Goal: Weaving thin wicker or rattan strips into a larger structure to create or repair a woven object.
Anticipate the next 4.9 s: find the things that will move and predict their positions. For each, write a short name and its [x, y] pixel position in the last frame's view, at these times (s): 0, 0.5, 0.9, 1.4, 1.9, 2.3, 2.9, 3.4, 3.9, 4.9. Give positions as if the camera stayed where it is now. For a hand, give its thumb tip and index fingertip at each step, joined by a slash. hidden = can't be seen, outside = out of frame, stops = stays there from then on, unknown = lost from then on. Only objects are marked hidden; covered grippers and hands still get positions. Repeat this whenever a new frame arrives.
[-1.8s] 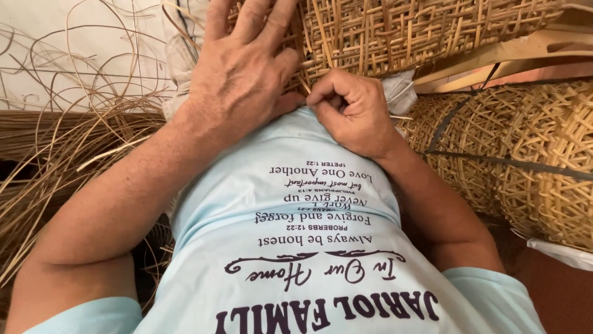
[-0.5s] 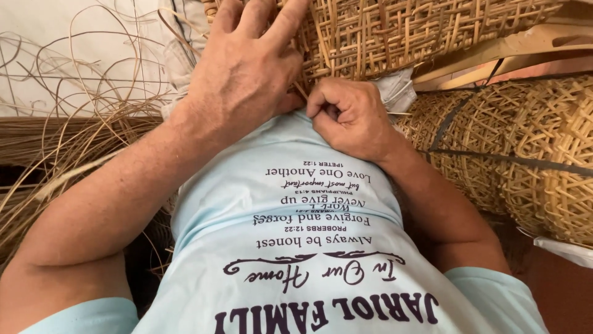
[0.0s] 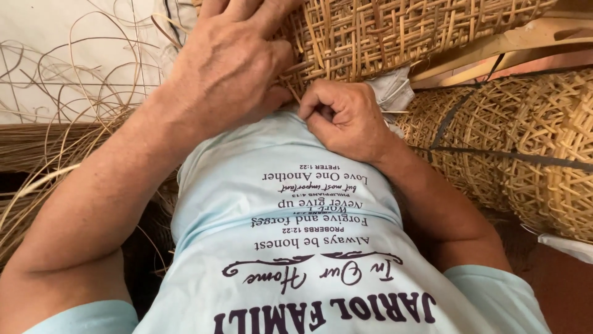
woven rattan panel: [380, 30] [376, 30] [379, 31] [374, 31] [376, 32] [368, 30] [367, 29] [365, 31] stops
thin rattan strip: [295, 95] [295, 93] [296, 92] [298, 89] [299, 90] [298, 89] [296, 86] [295, 87] [293, 86] [301, 63]
left hand: [286, 81]/[278, 59] [295, 54]/[284, 48] [290, 60]/[290, 53] [277, 77]/[280, 61] [279, 89]/[287, 64] [270, 91]/[277, 56] [276, 66]/[270, 58] [265, 76]/[266, 63] [273, 58]/[261, 62] [279, 64]/[278, 61]

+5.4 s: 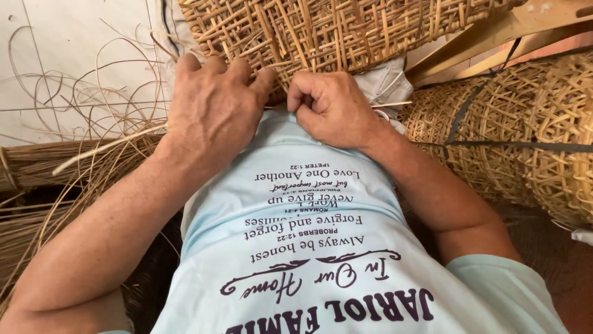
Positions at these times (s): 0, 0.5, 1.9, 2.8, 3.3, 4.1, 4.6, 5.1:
thin rattan strip: [281, 67] [283, 69] [282, 86] [285, 88] [282, 83] [283, 85] [285, 75] [284, 75]
left hand: [258, 93]/[251, 78] [266, 89]/[256, 91] [258, 108]/[268, 73] [262, 94]/[256, 81] [259, 89]/[256, 84] [269, 83]/[257, 85] [266, 81]/[259, 72] [271, 87]/[263, 76]

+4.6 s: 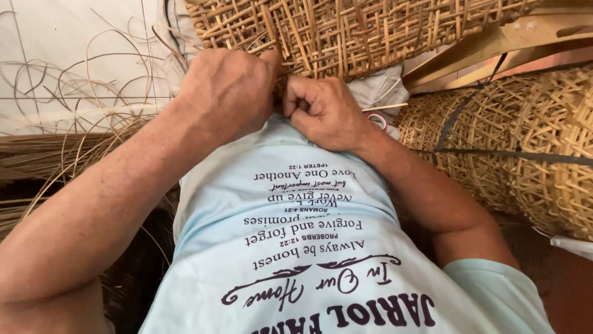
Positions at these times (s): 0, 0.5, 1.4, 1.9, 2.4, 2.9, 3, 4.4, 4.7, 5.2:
woven rattan panel: [350, 32] [350, 31] [346, 32] [356, 27] [370, 31] [369, 14] [374, 13] [360, 8] stops
thin rattan strip: [282, 74] [281, 75] [277, 65] [270, 42] [269, 39] [270, 49] [272, 50] [274, 47] [266, 41] [271, 54]
left hand: [263, 80]/[256, 71] [268, 86]/[260, 75] [265, 41]/[258, 47] [259, 17]/[257, 20] [261, 54]/[260, 43] [260, 68]/[261, 58] [264, 71]/[271, 64] [260, 58]/[269, 47] [253, 61]/[255, 50] [254, 63]/[259, 53]
right hand: [293, 114]/[293, 117] [293, 109]/[291, 111] [294, 118]/[289, 102] [283, 63]/[279, 52] [271, 49]/[281, 51] [281, 53]/[280, 55] [283, 53]/[279, 55] [283, 55]/[274, 48] [287, 47]/[267, 39] [282, 58]/[272, 60]

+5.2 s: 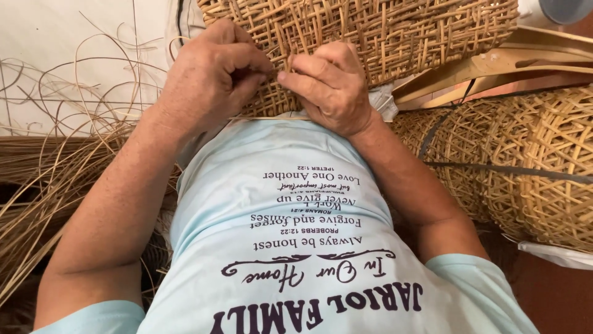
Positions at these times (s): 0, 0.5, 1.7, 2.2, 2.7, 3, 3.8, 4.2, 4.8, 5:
woven rattan panel: [361, 39] [360, 38] [371, 46] [372, 41] [369, 39] [366, 39] [363, 37] [376, 36] [369, 27] [368, 26]
thin rattan strip: [276, 71] [280, 75] [289, 61] [292, 54] [285, 51] [289, 57] [268, 53] [276, 52] [281, 57] [281, 55]
left hand: [259, 78]/[265, 70] [266, 84]/[267, 76] [260, 73]/[282, 54] [278, 56]/[282, 51] [276, 38]/[274, 39] [239, 30]/[241, 30] [253, 77]/[260, 70] [260, 72]/[264, 60] [277, 54]/[262, 51] [266, 52]/[270, 48]
right hand: [286, 76]/[277, 78] [285, 91]/[282, 87] [304, 73]/[296, 74] [300, 60]/[301, 54] [291, 69]/[303, 65] [293, 71]/[312, 71] [282, 60]/[267, 53] [288, 65]/[284, 62] [285, 69]/[277, 65] [285, 73]/[280, 69]

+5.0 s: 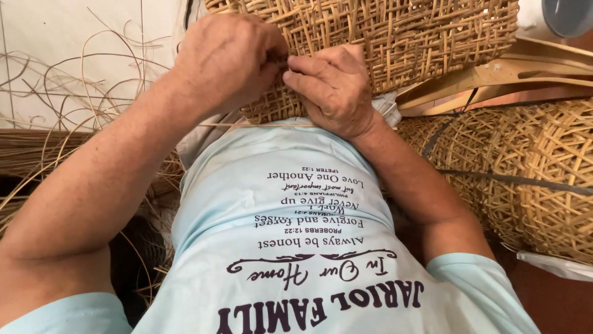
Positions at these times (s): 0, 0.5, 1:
left hand: [271, 59]/[274, 56] [266, 66]/[275, 57] [263, 79]/[275, 61]

